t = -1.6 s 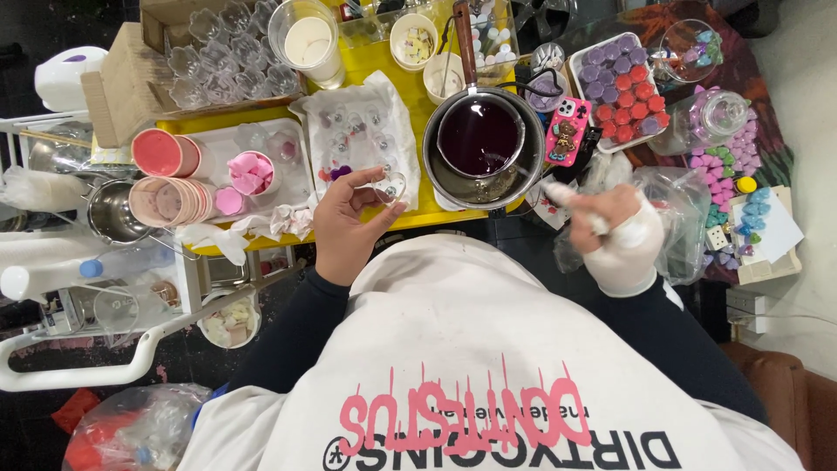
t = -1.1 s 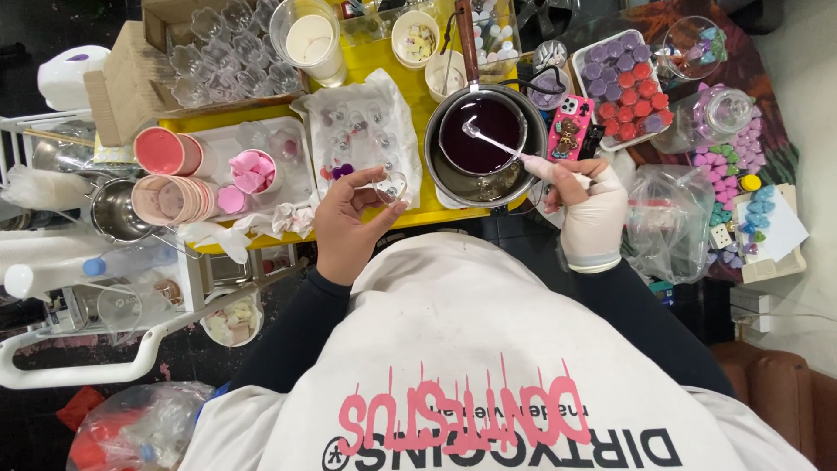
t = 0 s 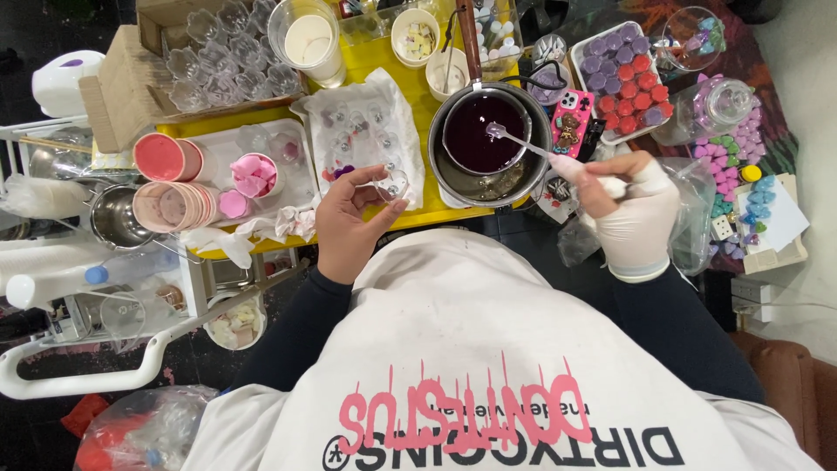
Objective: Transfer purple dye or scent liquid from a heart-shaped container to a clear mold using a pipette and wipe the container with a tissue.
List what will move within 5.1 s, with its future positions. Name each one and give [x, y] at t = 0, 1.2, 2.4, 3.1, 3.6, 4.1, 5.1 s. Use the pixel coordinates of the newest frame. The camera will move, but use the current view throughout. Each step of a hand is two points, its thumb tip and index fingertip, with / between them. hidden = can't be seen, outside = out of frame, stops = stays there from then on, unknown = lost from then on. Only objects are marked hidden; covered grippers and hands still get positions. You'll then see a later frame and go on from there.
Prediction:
long metal spoon with tissue-wrapped handle: [555, 160] [543, 182] [528, 170] [544, 183] [515, 185] [529, 182] [527, 179]
right hand: [583, 171]/[599, 181] [562, 215]/[556, 202] [538, 199]/[549, 193] [557, 212]/[573, 208] [526, 211]/[532, 212] [537, 215]/[548, 210] [539, 203]/[549, 197]

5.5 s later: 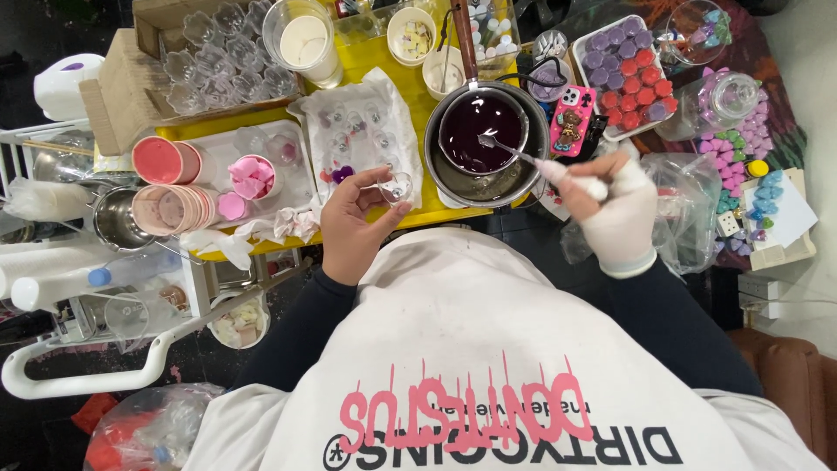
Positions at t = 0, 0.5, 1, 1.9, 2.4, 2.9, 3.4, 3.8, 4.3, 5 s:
small clear heart-shaped mold: [396, 188] [389, 188] [395, 193] [407, 179] [425, 152] [443, 146] [464, 143] [470, 146] [477, 147] [469, 152]
long metal spoon with tissue-wrapped handle: [544, 166] [543, 134] [539, 129] [552, 122] [542, 125] [561, 124] [573, 124] [570, 127] [555, 149] [588, 127]
left hand: [405, 208]/[388, 172] [401, 209]/[380, 172] [409, 212]/[387, 178] [420, 194]/[396, 160] [436, 171]/[414, 141] [455, 166]/[432, 133] [475, 166]/[454, 132] [481, 168]/[462, 134] [486, 168]/[465, 135] [480, 173]/[458, 143]
right hand: [560, 178]/[574, 180] [575, 144]/[576, 127] [579, 104]/[576, 114] [586, 127]/[589, 118] [586, 107]/[579, 109] [613, 109]/[606, 109] [634, 104]/[628, 103] [628, 104]/[622, 110] [596, 147]/[600, 140] [644, 118]/[644, 111]

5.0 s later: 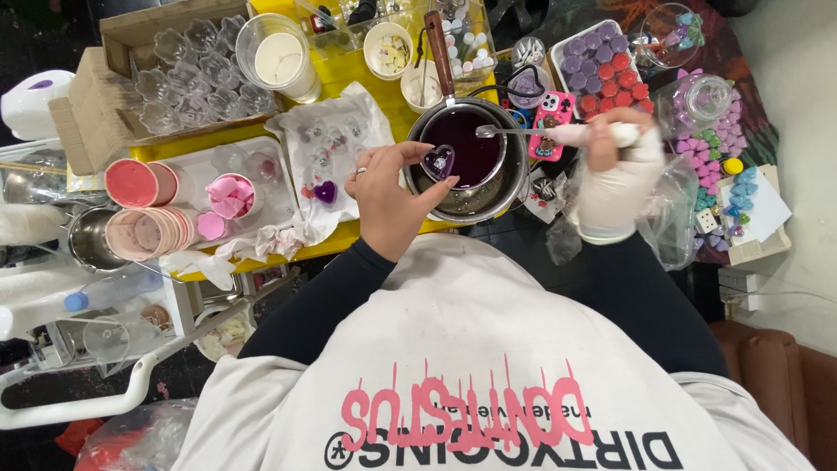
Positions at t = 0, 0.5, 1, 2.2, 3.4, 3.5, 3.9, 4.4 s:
small clear heart-shaped mold: [438, 162] [424, 177] [423, 163] [444, 156] [422, 175] [421, 165] [435, 151] [445, 151]
long metal spoon with tissue-wrapped handle: [555, 133] [512, 133] [534, 126] [523, 168] [513, 128] [520, 124] [541, 130] [538, 148]
left hand: [450, 182]/[427, 154] [436, 198]/[414, 167] [433, 183]/[412, 158] [453, 177]/[428, 149] [432, 197]/[409, 169] [431, 189]/[407, 158] [447, 174]/[420, 144] [454, 177]/[429, 144]
right hand: [608, 124]/[607, 117] [546, 118]/[543, 114] [585, 111]/[580, 110] [545, 180]/[552, 180] [563, 109]/[556, 113] [572, 103]/[565, 109] [601, 110]/[594, 109] [589, 138]/[591, 133]

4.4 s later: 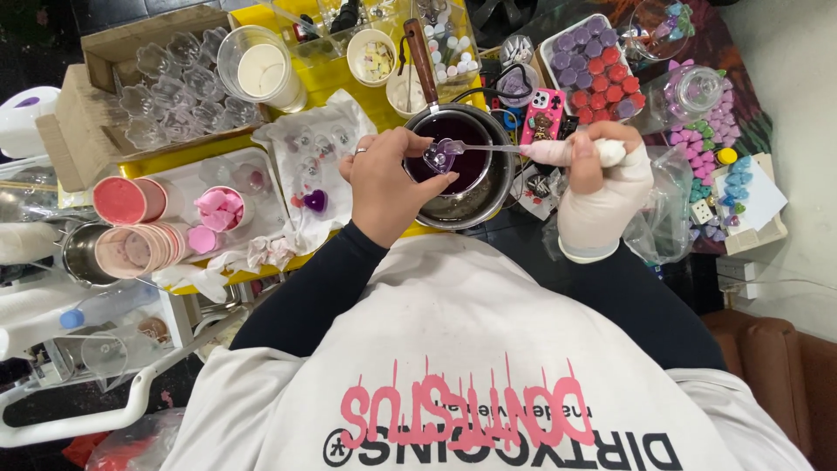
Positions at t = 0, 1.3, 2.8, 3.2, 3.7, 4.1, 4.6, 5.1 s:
small clear heart-shaped mold: [441, 156] [431, 172] [441, 156] [441, 157] [435, 164] [426, 177] [429, 173] [441, 163]
long metal spoon with tissue-wrapped handle: [534, 150] [514, 134] [534, 158] [518, 184] [539, 142] [504, 142] [528, 134] [539, 153]
left hand: [450, 181]/[425, 149] [436, 194]/[418, 167] [450, 177]/[428, 148] [450, 178]/[427, 150] [444, 185]/[423, 159] [433, 198]/[412, 174] [434, 194]/[415, 168] [450, 182]/[430, 155]
right hand: [584, 139]/[586, 133] [544, 119]/[543, 115] [578, 152]/[581, 146] [538, 191]/[551, 196] [588, 136]/[588, 129] [535, 125]/[533, 126] [582, 114]/[576, 113] [597, 138]/[594, 137]

